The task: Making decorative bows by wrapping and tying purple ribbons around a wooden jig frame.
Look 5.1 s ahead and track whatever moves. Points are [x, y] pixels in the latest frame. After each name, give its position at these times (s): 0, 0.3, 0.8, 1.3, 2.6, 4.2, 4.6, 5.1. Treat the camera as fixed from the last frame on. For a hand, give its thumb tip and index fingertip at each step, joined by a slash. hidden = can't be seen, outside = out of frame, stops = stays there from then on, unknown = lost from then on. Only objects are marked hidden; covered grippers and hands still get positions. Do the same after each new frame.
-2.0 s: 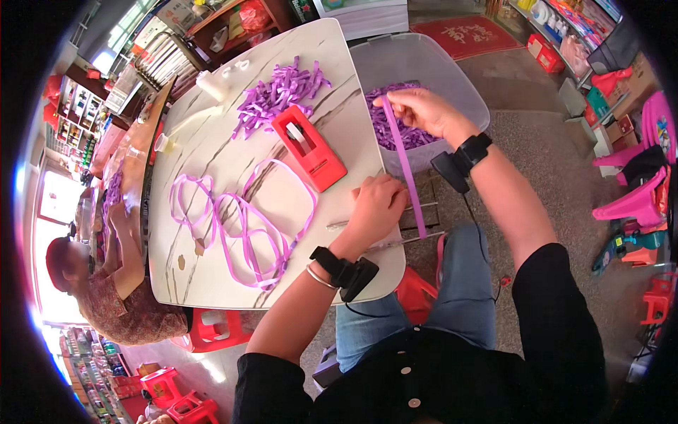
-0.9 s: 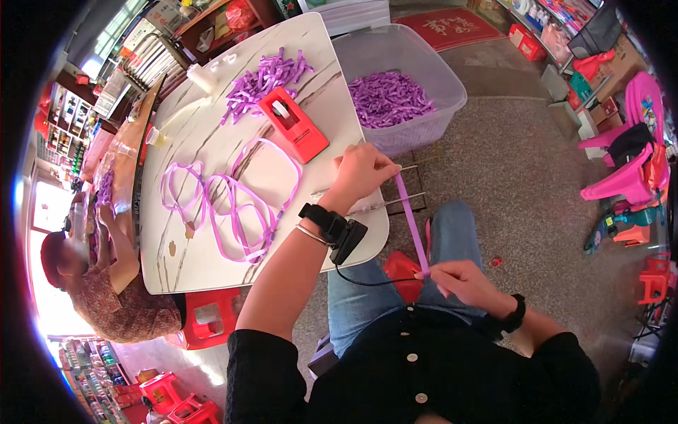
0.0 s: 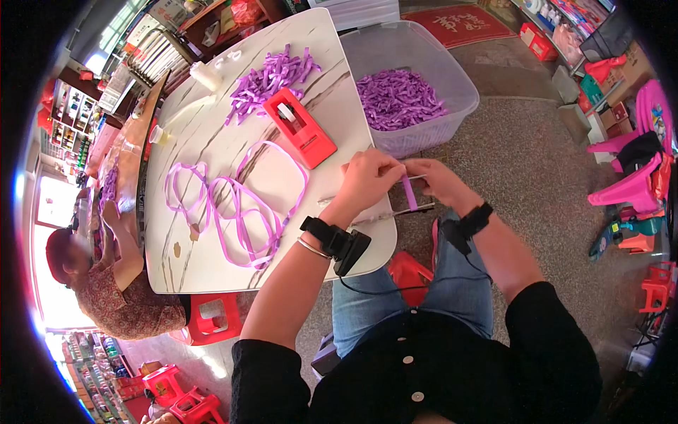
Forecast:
left hand: [399, 170]/[394, 169] [404, 180]/[397, 178] [404, 178]/[399, 177] [401, 184]/[397, 187] [404, 230]/[419, 213] [399, 231]/[418, 214] [398, 229]/[418, 214] [398, 229]/[410, 220]
right hand: [408, 166]/[403, 175] [412, 210]/[410, 211] [414, 205]/[418, 209] [412, 207]/[410, 209] [293, 119]/[302, 125] [408, 194]/[420, 193] [413, 192]/[430, 184] [417, 201]/[408, 208]

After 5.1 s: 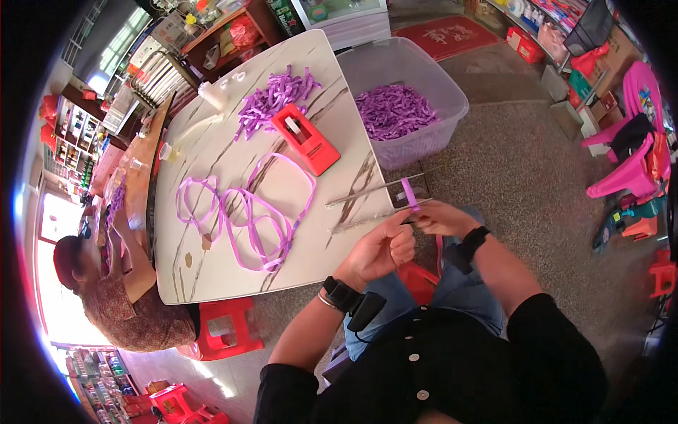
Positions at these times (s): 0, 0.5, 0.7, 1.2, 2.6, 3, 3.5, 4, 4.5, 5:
purple ribbon loop: [409, 193] [410, 194] [408, 194] [410, 194] [408, 194] [411, 195] [411, 194] [411, 194] [419, 193] [437, 187]
right hand: [418, 203]/[411, 210] [399, 194]/[393, 199] [407, 193]/[408, 198] [422, 175]/[414, 192] [409, 194]/[403, 200] [401, 194]/[395, 202] [407, 186]/[420, 189] [413, 187]/[401, 191] [422, 179]/[413, 186] [441, 178]/[435, 182]

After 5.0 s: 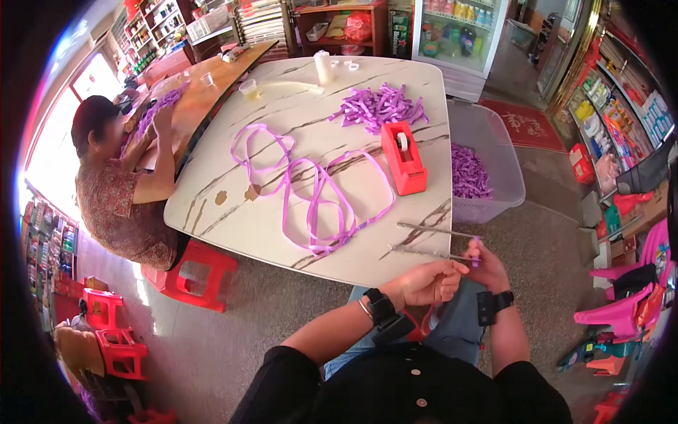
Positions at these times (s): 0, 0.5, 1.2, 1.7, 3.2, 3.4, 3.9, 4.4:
purple ribbon loop: [476, 252] [525, 216] hidden hidden hidden hidden hidden hidden
purple ribbon loop: [316, 205] [316, 205] [316, 205] [316, 205] [316, 205] [316, 205] [322, 189] [394, 93]
left hand: [456, 269]/[466, 271] [455, 271]/[463, 274] [231, 75]/[238, 78] [215, 141]/[222, 135] [338, 216]/[329, 212] [342, 229]/[333, 219] [332, 148]/[328, 155] outside
right hand: [482, 247]/[476, 248] [522, 222]/[525, 229] [376, 307]/[364, 295] [330, 319]/[326, 286] [309, 333]/[317, 313] [311, 340]/[319, 318] [309, 335]/[309, 311] [325, 338]/[318, 283]

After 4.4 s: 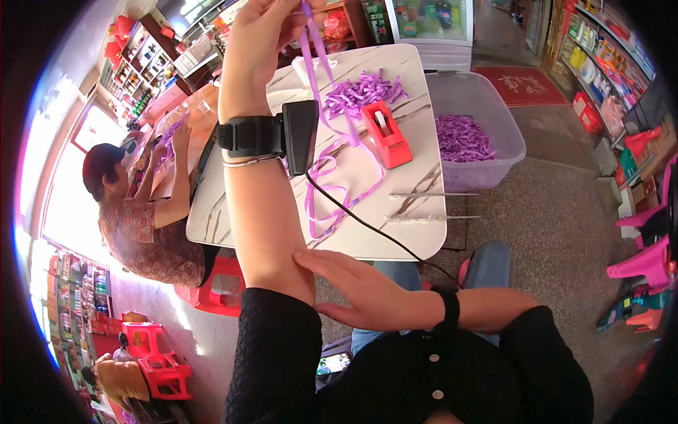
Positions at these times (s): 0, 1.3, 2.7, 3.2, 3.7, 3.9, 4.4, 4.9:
purple ribbon loop: [321, 74] [284, 70] [289, 76] [295, 78] [521, 101] [565, 160] [520, 214] [516, 232]
left hand: outside [207, 12]/[201, 22] [212, 22]/[203, 31] [215, 23]/[211, 31] [487, 26]/[496, 36] [548, 109]/[545, 116] [498, 164]/[502, 171] [503, 223]/[494, 240]
right hand: [320, 306]/[302, 251] [333, 281]/[342, 203] [336, 287]/[332, 269] [335, 287]/[334, 270] [521, 206]/[517, 195] [557, 155]/[549, 121] [518, 213]/[504, 207] [518, 233]/[505, 226]

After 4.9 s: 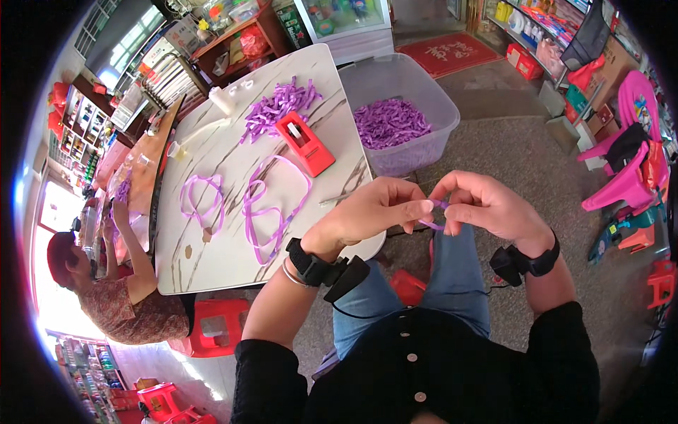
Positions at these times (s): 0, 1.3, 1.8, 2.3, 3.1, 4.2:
purple ribbon loop: [435, 214] [496, 183] [481, 201] [433, 193] [399, 204] [415, 258]
left hand: [429, 204]/[427, 222] [429, 162]/[431, 176] [400, 181]/[405, 178] [387, 165]/[386, 166] [394, 181]/[386, 181] [390, 179]/[383, 178]
right hand: [449, 209]/[435, 204] [561, 180]/[559, 192] [550, 175]/[542, 179] [428, 176]/[420, 174] [405, 204]/[397, 202] [433, 339]/[432, 335]

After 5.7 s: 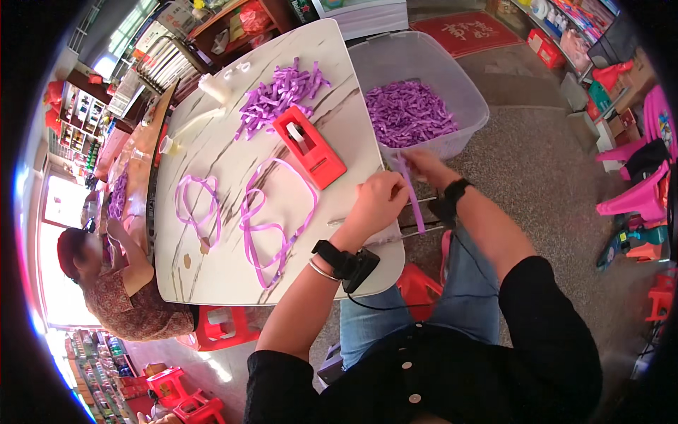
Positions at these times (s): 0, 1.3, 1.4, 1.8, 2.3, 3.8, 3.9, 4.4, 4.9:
purple ribbon loop: [412, 194] [415, 199] [414, 209] [417, 211] [418, 210] [419, 229] [419, 228] [419, 224] [419, 220]
left hand: [406, 190]/[401, 191] [404, 179]/[400, 180] [407, 185]/[402, 185] [413, 197]/[402, 196] [407, 213]/[406, 217] [413, 254]/[419, 243] [412, 254]/[413, 248] [412, 255]/[415, 248] [408, 252]/[422, 239]
right hand: [402, 152]/[396, 158] [410, 171]/[402, 178] [411, 186]/[405, 192] [422, 232]/[420, 235] [421, 231]/[424, 233] [309, 148]/[316, 151] [322, 166]/[327, 169] [350, 168]/[360, 165] [422, 211]/[432, 211]

